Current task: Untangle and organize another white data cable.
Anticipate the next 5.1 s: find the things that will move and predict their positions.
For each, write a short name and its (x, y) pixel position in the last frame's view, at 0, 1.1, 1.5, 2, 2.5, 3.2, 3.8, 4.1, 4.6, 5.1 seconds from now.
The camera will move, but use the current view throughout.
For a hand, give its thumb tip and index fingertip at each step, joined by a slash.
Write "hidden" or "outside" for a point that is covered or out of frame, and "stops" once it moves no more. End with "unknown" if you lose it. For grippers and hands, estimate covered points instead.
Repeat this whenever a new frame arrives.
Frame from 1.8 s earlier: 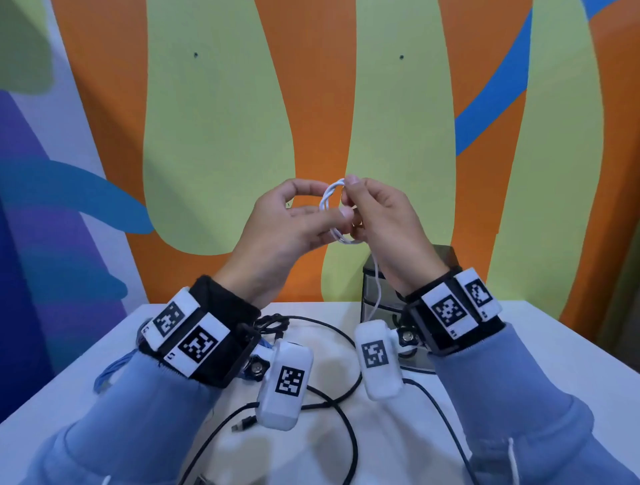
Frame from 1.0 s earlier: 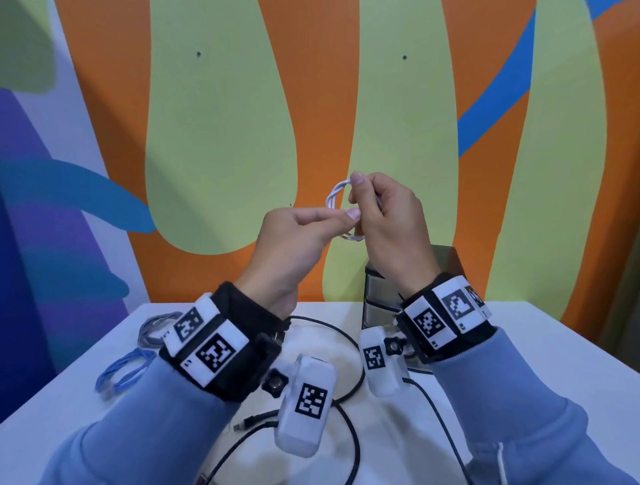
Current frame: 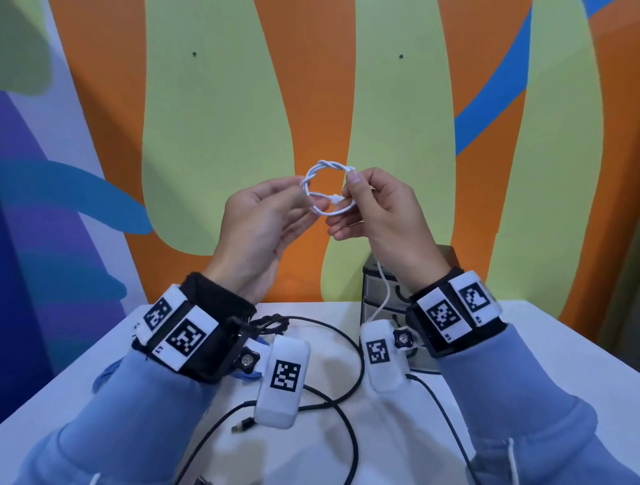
white USB cable: (329, 189) (318, 213) (308, 214) (314, 213) (327, 256) (341, 247) (340, 255) (333, 253) (303, 325) (325, 353)
left hand: (310, 200)/(309, 186) (299, 161)/(296, 216) (284, 170)/(276, 216) (292, 167)/(279, 221) (342, 204)/(316, 247) (332, 217)/(334, 241) (336, 207)/(315, 238) (302, 213)/(306, 255) (257, 294)/(248, 283) (326, 352)/(328, 349)
right hand: (353, 175)/(343, 200) (341, 197)/(333, 223) (344, 215)/(331, 226) (331, 212)/(324, 205) (327, 246)/(318, 230) (334, 231)/(334, 202) (336, 233)/(323, 238) (316, 232)/(326, 240) (324, 296)/(324, 294) (326, 328)/(313, 339)

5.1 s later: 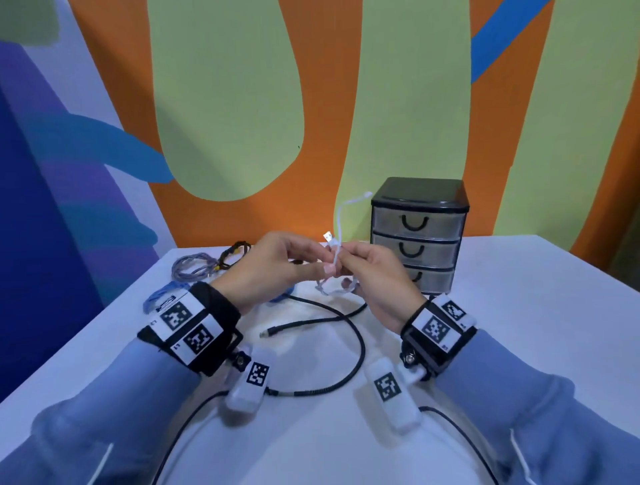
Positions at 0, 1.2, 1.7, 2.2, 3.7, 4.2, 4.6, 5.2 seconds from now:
white USB cable: (336, 272) (330, 252) (327, 246) (343, 254) (325, 256) (332, 273) (327, 285) (323, 288)
left hand: (336, 268)/(338, 266) (293, 216)/(298, 231) (281, 220)/(288, 221) (334, 247)/(335, 243) (292, 218)/(300, 231) (323, 268)/(324, 264) (327, 268)/(322, 262) (321, 272)/(312, 262)
right hand: (337, 253)/(326, 263) (350, 237)/(334, 235) (351, 236)/(346, 225) (347, 241)/(343, 234) (337, 249)/(331, 235) (331, 262)/(329, 251) (334, 271)/(324, 261) (321, 291)/(318, 278)

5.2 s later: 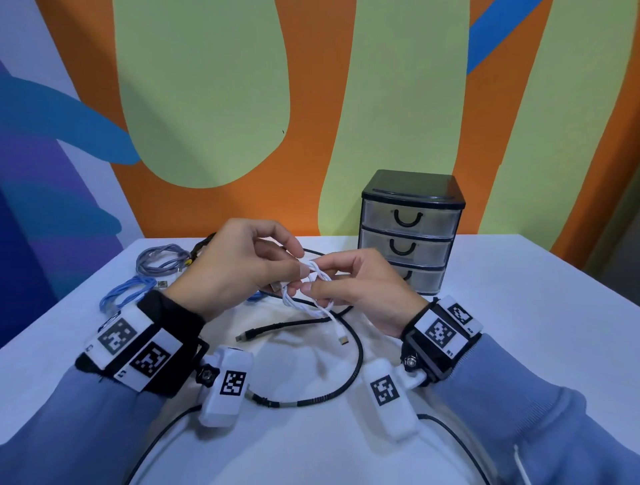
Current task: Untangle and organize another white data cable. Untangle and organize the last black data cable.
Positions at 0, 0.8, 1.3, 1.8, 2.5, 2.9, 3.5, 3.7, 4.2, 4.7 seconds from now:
white USB cable: (308, 287) (313, 277) (301, 253) (306, 263) (294, 265) (312, 275) (218, 218) (201, 273) (185, 334) hidden
black braided USB cable: (343, 322) (343, 322) (343, 322) (343, 322) (343, 322) (343, 322) (340, 323) (340, 307) (359, 267) (356, 256)
left hand: (306, 270)/(297, 258) (304, 268)/(297, 261) (289, 246)/(285, 239) (293, 250)/(292, 243) (287, 246)/(281, 245) (305, 264)/(300, 255) (199, 218)/(194, 214) (187, 262)/(182, 257) (225, 257)/(217, 263) (345, 218)/(332, 235)
right hand: (306, 290)/(303, 275) (312, 264)/(311, 269) (329, 243)/(312, 248) (330, 245)/(325, 265) (315, 268)/(311, 266) (322, 280)/(323, 256) (312, 327)/(314, 310) (322, 301)/(326, 305) (346, 233)/(347, 233) (323, 248)/(326, 251)

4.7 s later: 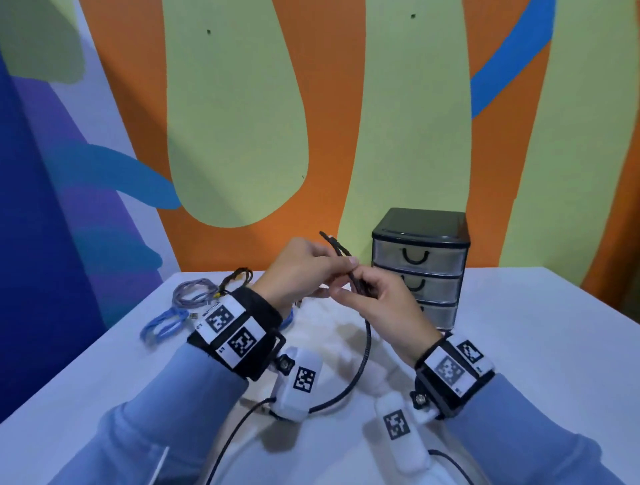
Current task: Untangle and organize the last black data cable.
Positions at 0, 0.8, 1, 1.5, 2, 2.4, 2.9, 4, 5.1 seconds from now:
black braided USB cable: (362, 295) (403, 332) (403, 324) (310, 292) (301, 300) (317, 296) (346, 302) (389, 276) (395, 288)
left hand: (354, 259)/(341, 274) (366, 322)/(380, 327) (388, 328)/(394, 323) (313, 235)/(329, 242) (323, 245)/(325, 249) (327, 242)/(332, 247) (336, 252)/(352, 250) (395, 248)/(367, 262) (399, 267)/(377, 275)
right hand: (333, 286)/(336, 289) (397, 229)/(388, 234) (389, 235)/(395, 264) (388, 269)/(369, 239) (380, 242)/(379, 268) (371, 249)/(355, 267) (372, 254)/(345, 264) (385, 246)/(366, 263) (383, 248)/(372, 265)

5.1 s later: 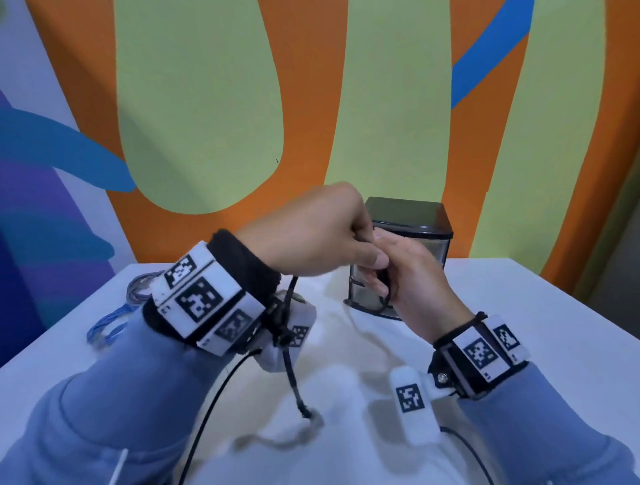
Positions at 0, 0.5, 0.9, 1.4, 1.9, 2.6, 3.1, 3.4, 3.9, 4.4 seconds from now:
black braided USB cable: (383, 280) (372, 255) (375, 255) (378, 251) (399, 272) (390, 238) (392, 229) (383, 231) (390, 245) (386, 243)
left hand: (387, 258)/(364, 267) (364, 216)/(372, 204) (369, 234)/(355, 251) (369, 249)/(369, 249) (395, 253)/(403, 249) (345, 200)/(366, 205) (365, 234)/(361, 246) (370, 241)/(366, 216) (386, 245)/(381, 261) (329, 167)/(342, 182)
right hand: (368, 238)/(357, 255) (393, 219)/(392, 249) (403, 212)/(398, 240) (400, 215)/(386, 249) (410, 216)/(397, 249) (425, 214)/(407, 243) (421, 211)/(408, 235) (410, 212)/(396, 248) (406, 219)/(388, 252) (414, 223)/(409, 243)

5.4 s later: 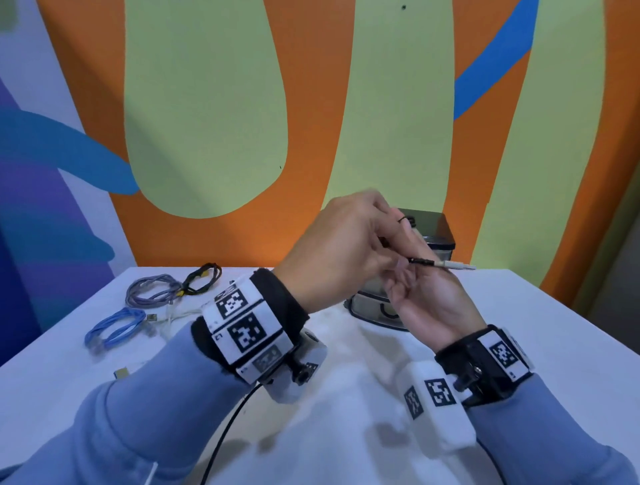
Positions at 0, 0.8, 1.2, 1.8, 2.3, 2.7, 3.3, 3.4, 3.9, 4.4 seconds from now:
black braided USB cable: (405, 252) (370, 250) (366, 242) (368, 243) (329, 213) (325, 270) (315, 264) (315, 262) (310, 269) (327, 294)
left hand: (397, 265)/(412, 256) (384, 231)/(382, 216) (360, 244)/(355, 233) (351, 225)/(353, 201) (319, 189)/(327, 186) (312, 242)/(323, 236) (297, 240)/(307, 230) (296, 239)/(306, 228) (291, 243)/(304, 236) (321, 271)/(328, 261)
right hand: (404, 225)/(383, 214) (392, 235)/(370, 232) (397, 233)/(374, 230) (392, 232)/(383, 223) (332, 286)/(331, 287) (337, 264)/(343, 294) (342, 281)/(345, 260) (337, 286)/(327, 267) (339, 286)/(332, 261) (339, 271)/(344, 256)

